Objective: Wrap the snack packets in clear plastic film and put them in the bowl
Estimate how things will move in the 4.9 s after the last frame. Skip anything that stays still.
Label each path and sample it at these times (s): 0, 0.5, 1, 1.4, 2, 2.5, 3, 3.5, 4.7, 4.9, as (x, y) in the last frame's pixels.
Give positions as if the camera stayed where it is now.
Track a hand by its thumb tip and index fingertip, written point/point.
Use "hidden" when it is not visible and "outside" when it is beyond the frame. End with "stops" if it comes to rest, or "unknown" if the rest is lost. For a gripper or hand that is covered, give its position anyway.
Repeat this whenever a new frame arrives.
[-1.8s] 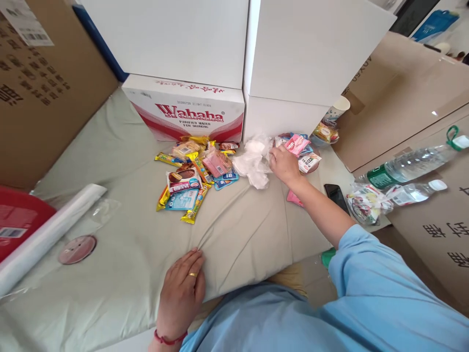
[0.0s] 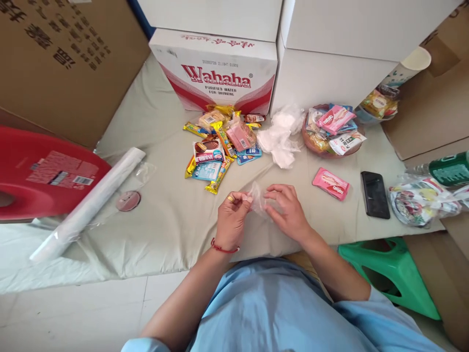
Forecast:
clear plastic film sheet: (257, 199) (251, 209) (250, 210) (251, 210) (265, 210) (295, 213) (268, 215) (266, 216) (270, 228) (270, 228)
bright pink snack packet: (331, 184) (331, 184) (331, 184) (331, 184) (331, 184) (331, 184) (331, 184) (331, 184) (257, 203) (273, 205)
left hand: (251, 197)/(242, 200) (242, 195)/(233, 198) (240, 199)/(230, 198) (242, 199)/(233, 199) (259, 223)/(248, 212) (236, 213)/(228, 212) (221, 184)/(210, 181) (235, 222)/(239, 203) (236, 215)/(238, 196) (241, 217)/(240, 196)
right hand: (267, 207)/(266, 198) (263, 218)/(264, 213) (267, 220)/(266, 215) (260, 220)/(262, 217) (284, 207)/(282, 211) (344, 188)/(340, 192) (327, 179)/(325, 177) (294, 227)/(289, 210) (267, 202)/(265, 182) (288, 212)/(286, 191)

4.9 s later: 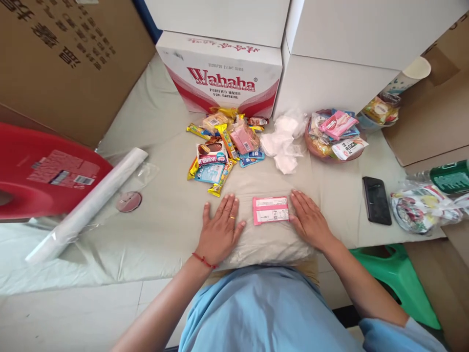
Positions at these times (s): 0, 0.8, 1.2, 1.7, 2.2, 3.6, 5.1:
clear plastic film sheet: (268, 233) (268, 233) (268, 233) (268, 233) (268, 233) (268, 233) (272, 201)
clear packet of reddish snack: (244, 138) (244, 138) (244, 138) (242, 136) (247, 127) (251, 129) (251, 129)
pale pink wafer packet: hidden hidden hidden hidden (231, 135) (233, 146) (233, 146)
left hand: (243, 221)/(242, 200) (243, 214)/(245, 194) (244, 213)/(246, 194) (243, 213)/(245, 194) (244, 214)/(245, 194) (242, 212)/(241, 191) (223, 200)/(223, 189)
right hand: (290, 216)/(288, 195) (267, 148)/(264, 150) (260, 153)/(259, 154) (257, 147)/(256, 148) (255, 142)/(254, 143) (275, 221)/(270, 197) (307, 186)/(298, 184)

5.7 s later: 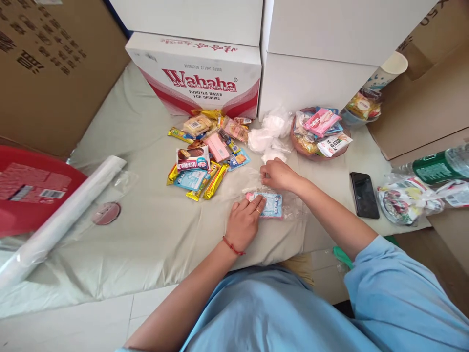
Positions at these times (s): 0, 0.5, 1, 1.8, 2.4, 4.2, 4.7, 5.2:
clear plastic film sheet: (270, 202) (261, 203) (262, 207) (263, 209) (268, 211) (388, 122) (320, 120) (320, 120)
bright pink snack packet: (261, 203) (255, 206) (259, 208) (259, 210) (261, 209) (388, 122) (320, 120) (320, 120)
left hand: (257, 210)/(266, 201) (255, 211)/(265, 203) (221, 187)/(221, 183) (237, 208)/(234, 208) (266, 229)/(275, 211) unknown
right hand: (264, 180)/(264, 179) (265, 210)/(259, 207) (264, 221)/(249, 214) (269, 231)/(256, 219) (293, 210)/(292, 207) (383, 127)/(384, 124) (345, 115)/(343, 115) (330, 119)/(330, 118)

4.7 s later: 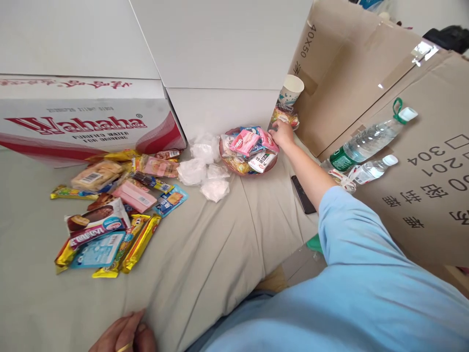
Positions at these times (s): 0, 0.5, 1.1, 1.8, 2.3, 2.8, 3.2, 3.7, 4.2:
clear plastic film sheet: hidden hidden hidden hidden hidden (213, 187) (208, 205) (194, 223) (191, 220)
reddish bowl of snacks: (249, 152) (244, 152) (237, 154) (238, 155) (252, 154) stops
right hand: (271, 129)/(271, 128) (257, 136)/(260, 134) (253, 138)/(255, 145) (231, 184)/(228, 174) (272, 174)/(264, 167) (219, 176)/(218, 176) (222, 205)/(229, 204) (203, 222)/(206, 208) (218, 204)/(225, 207)

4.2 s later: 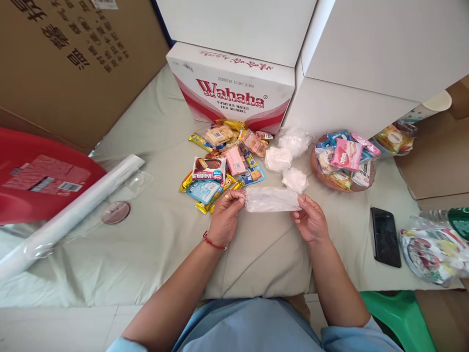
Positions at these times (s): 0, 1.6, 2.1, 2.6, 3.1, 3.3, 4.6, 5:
clear plastic film sheet: (271, 200) (266, 203) (268, 217) (287, 210) (277, 215) (270, 211) (277, 242) (278, 244)
left hand: (245, 199)/(241, 198) (250, 201)/(252, 206) (248, 205)/(251, 215) (245, 201)/(246, 216) (249, 207)/(246, 221) (237, 193)/(239, 215) (263, 229)/(271, 212) (253, 225)/(262, 202)
right hand: (298, 198)/(299, 204) (301, 204)/(298, 192) (288, 203)/(286, 204) (337, 201)/(338, 200) (261, 190)/(260, 188) (285, 189)/(282, 189) (308, 206)/(305, 210) (313, 232)/(308, 235)

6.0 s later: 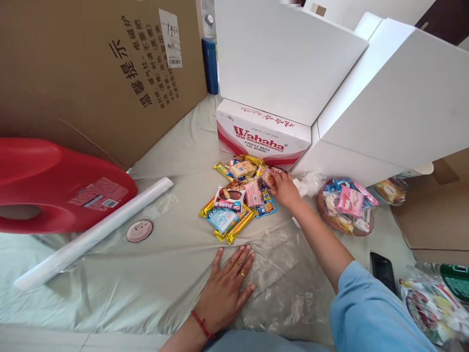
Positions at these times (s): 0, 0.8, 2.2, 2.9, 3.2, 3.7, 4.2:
clear packet of reddish snack: (270, 178) (278, 265) (280, 262) (304, 265) (295, 274) (280, 265) (280, 265)
left hand: (253, 285)/(258, 256) (248, 276)/(256, 253) (256, 267)/(262, 253) (244, 293)/(253, 252) (244, 294)/(253, 253) (227, 280)/(242, 250) (254, 264)/(258, 250)
right hand: (272, 189)/(272, 173) (287, 261)/(276, 254) (284, 269)/(277, 254) (310, 273)/(305, 257) (299, 281)/(291, 260) (239, 336)/(229, 313) (232, 339)/(225, 322)

